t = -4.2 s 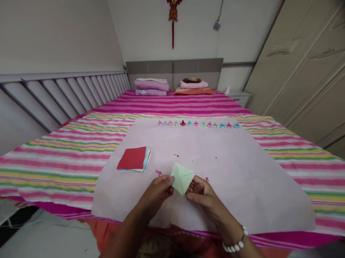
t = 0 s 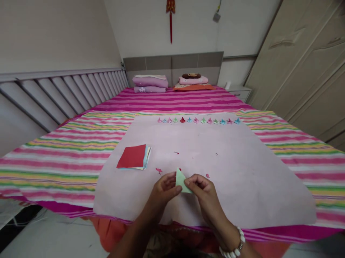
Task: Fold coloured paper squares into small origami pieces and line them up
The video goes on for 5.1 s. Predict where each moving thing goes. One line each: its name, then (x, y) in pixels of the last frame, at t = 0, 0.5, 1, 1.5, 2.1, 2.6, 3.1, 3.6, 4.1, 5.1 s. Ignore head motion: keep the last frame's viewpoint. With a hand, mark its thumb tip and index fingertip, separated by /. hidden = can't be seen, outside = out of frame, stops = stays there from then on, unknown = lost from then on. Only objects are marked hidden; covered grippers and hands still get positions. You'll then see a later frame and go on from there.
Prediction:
left hand: (181, 185)/(179, 174) (183, 190)/(181, 196) (183, 184)/(182, 184) (183, 181)/(186, 182) (182, 182)/(184, 174) (183, 181)/(182, 177) (185, 196)/(188, 182) (181, 180)/(181, 188) (178, 173)/(179, 182) (181, 182)/(180, 179)
right hand: (185, 180)/(187, 185) (187, 178)/(188, 187) (183, 180)/(184, 184) (186, 181)/(180, 183) (190, 180)/(185, 176) (187, 178)/(185, 179) (186, 178)/(187, 176) (180, 186)/(186, 191) (177, 189)/(186, 197) (186, 184)/(184, 174)

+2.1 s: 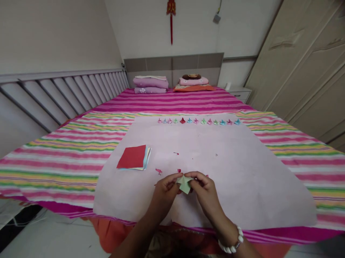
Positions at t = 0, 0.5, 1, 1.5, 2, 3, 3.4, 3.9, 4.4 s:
left hand: (182, 183)/(184, 175) (183, 182)/(182, 177) (185, 197)/(188, 183) (180, 181)/(181, 189) (178, 173)/(179, 183) (181, 182)/(180, 179) (183, 187)/(183, 184) (181, 190)/(187, 177) (181, 183)/(184, 185)
right hand: (190, 181)/(185, 177) (187, 178)/(185, 179) (186, 178)/(186, 177) (180, 187)/(186, 192) (177, 190)/(186, 197) (186, 185)/(184, 174) (186, 185)/(185, 184) (189, 182)/(187, 180) (183, 186)/(183, 184)

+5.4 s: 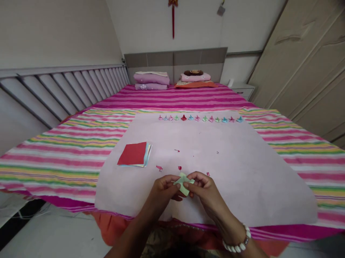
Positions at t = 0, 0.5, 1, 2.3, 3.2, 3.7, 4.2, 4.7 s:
light green origami paper: (184, 183) (184, 183) (185, 181) (184, 182) (182, 176) (188, 186) (186, 182) (182, 180)
left hand: (183, 183)/(185, 181) (181, 183)/(184, 182) (184, 184)/(186, 178) (184, 182)/(181, 185) (183, 179)/(183, 185) (185, 187)/(182, 193) (183, 179)/(186, 179) (183, 183)/(187, 180)
right hand: (182, 184)/(186, 181) (191, 186)/(188, 182) (186, 181)/(189, 178) (186, 181)/(188, 185) (188, 177)/(188, 183) (188, 177)/(191, 186) (186, 180)/(188, 183) (187, 182)/(183, 184)

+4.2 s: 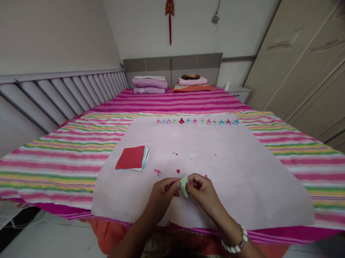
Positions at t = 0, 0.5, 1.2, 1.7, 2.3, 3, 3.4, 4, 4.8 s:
left hand: (180, 183)/(183, 182) (181, 186)/(184, 183) (177, 193)/(189, 186) (180, 184)/(179, 183) (180, 179)/(183, 182) (178, 177)/(177, 186) (182, 181)/(180, 179) (183, 188)/(179, 184) (183, 183)/(181, 186)
right hand: (183, 183)/(185, 186) (184, 185)/(181, 187) (185, 182)/(183, 182) (184, 178)/(181, 181) (179, 187)/(181, 192) (178, 187)/(180, 197) (184, 190)/(185, 180) (185, 187)/(187, 183) (186, 189)/(187, 187)

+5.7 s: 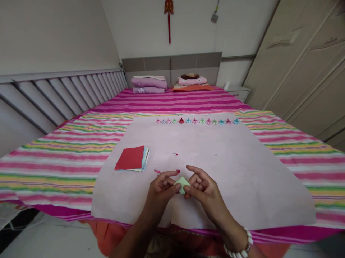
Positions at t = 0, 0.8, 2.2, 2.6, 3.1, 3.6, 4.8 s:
light green origami paper: (182, 185) (183, 185) (183, 191) (182, 188) (184, 179) (183, 175) (179, 175)
left hand: (181, 184)/(177, 174) (183, 188)/(187, 184) (180, 187)/(182, 195) (181, 183)/(181, 192) (179, 182)/(182, 181) (180, 175)/(182, 174) (175, 174)/(176, 174)
right hand: (184, 186)/(186, 168) (186, 187)/(190, 180) (185, 187)/(188, 192) (184, 181)/(189, 187) (185, 174)/(189, 176) (183, 169)/(184, 175) (184, 174)/(183, 176)

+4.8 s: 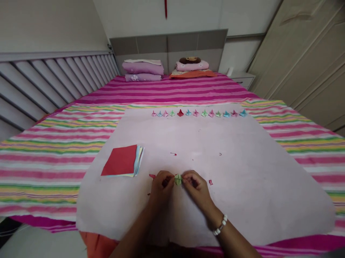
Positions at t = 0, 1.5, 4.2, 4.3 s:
light green origami paper: (178, 179) (178, 181) (146, 111) (146, 111)
left hand: (173, 178)/(175, 178) (170, 185)/(174, 182) (147, 122)/(148, 121) (143, 131)/(144, 130)

